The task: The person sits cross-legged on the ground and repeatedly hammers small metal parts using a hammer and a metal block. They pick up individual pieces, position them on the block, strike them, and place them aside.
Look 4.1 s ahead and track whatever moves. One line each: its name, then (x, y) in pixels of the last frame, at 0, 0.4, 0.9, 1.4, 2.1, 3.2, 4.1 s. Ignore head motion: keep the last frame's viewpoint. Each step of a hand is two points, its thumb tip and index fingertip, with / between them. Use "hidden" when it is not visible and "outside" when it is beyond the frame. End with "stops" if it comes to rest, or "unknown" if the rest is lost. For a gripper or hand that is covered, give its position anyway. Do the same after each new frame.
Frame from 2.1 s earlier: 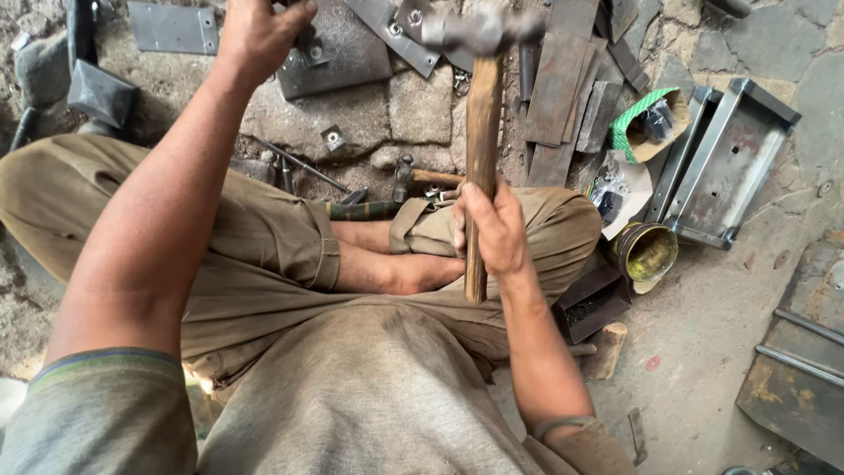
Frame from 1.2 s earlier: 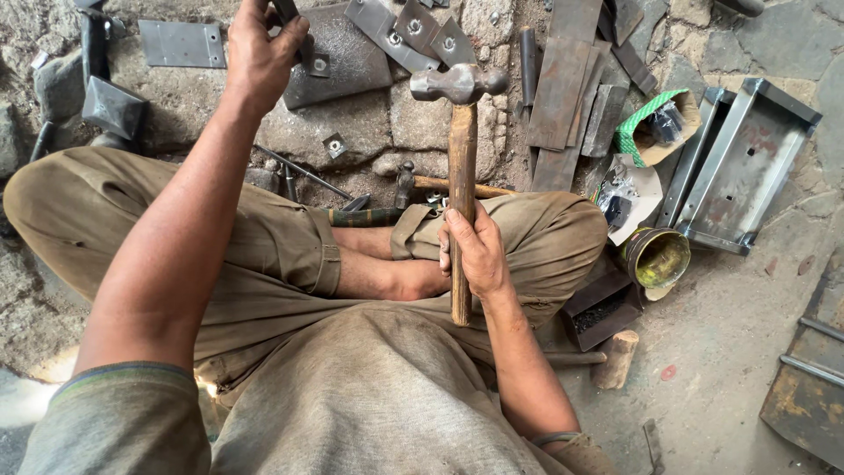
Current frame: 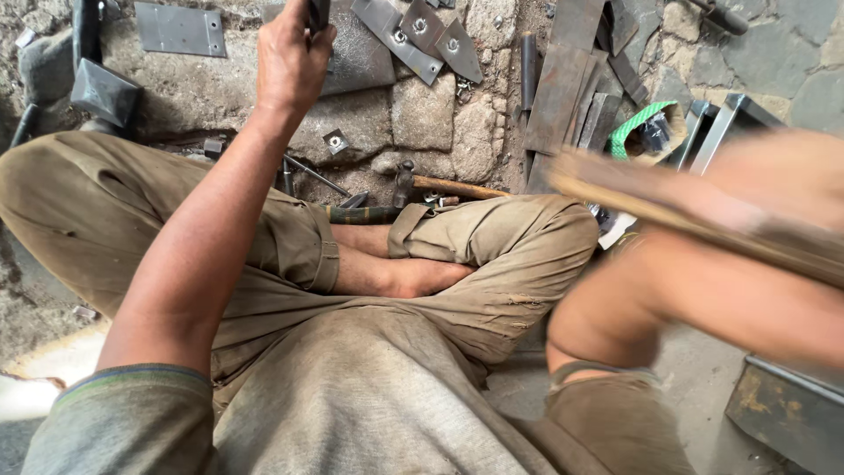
ball-peen hammer with wooden handle: (752, 237) (481, 109) (444, 183) (445, 184) (467, 162) (472, 164) (401, 91)
dark steel punch bar: (318, 13) (256, 8) (318, 40) outside (351, 14) (311, 7) (318, 23)
left hand: (326, 23)/outside (291, 10)/outside (305, 59)/(310, 36) (340, 31)/(343, 10) (349, 43)/(353, 19) (321, 17)/(311, 2) (328, 37)/(317, 16)
right hand: outside (479, 179)/(468, 182) (442, 219)/(434, 229) (444, 219)/(435, 228) (459, 218)/(448, 220) (461, 214)/(454, 216) (403, 139)/(420, 137)

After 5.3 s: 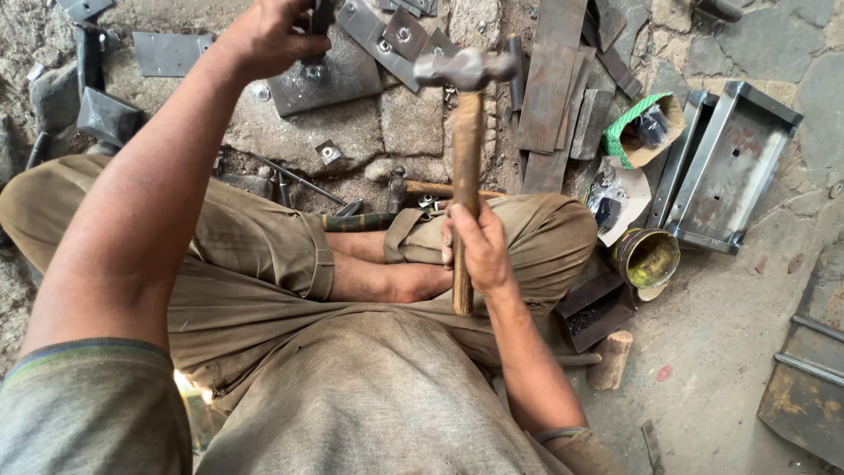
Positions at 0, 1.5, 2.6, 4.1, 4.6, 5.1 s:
ball-peen hammer with wooden handle: (467, 152) (454, 171) (446, 182) (454, 163) (674, 128) (455, 62)
dark steel punch bar: (320, 18) (285, 14) (325, 23) (296, 28) (293, 16) (286, 26)
left hand: (325, 43)/(327, 18) (302, 12)/(297, 4) (325, 50)/(330, 25) (305, 20)/outside (305, 22)/outside outside
right hand: (459, 212)/(451, 213) (449, 216)/(440, 226) (442, 224)/(435, 234) (450, 220)/(444, 223) (599, 198)/(577, 181) (480, 127)/(487, 113)

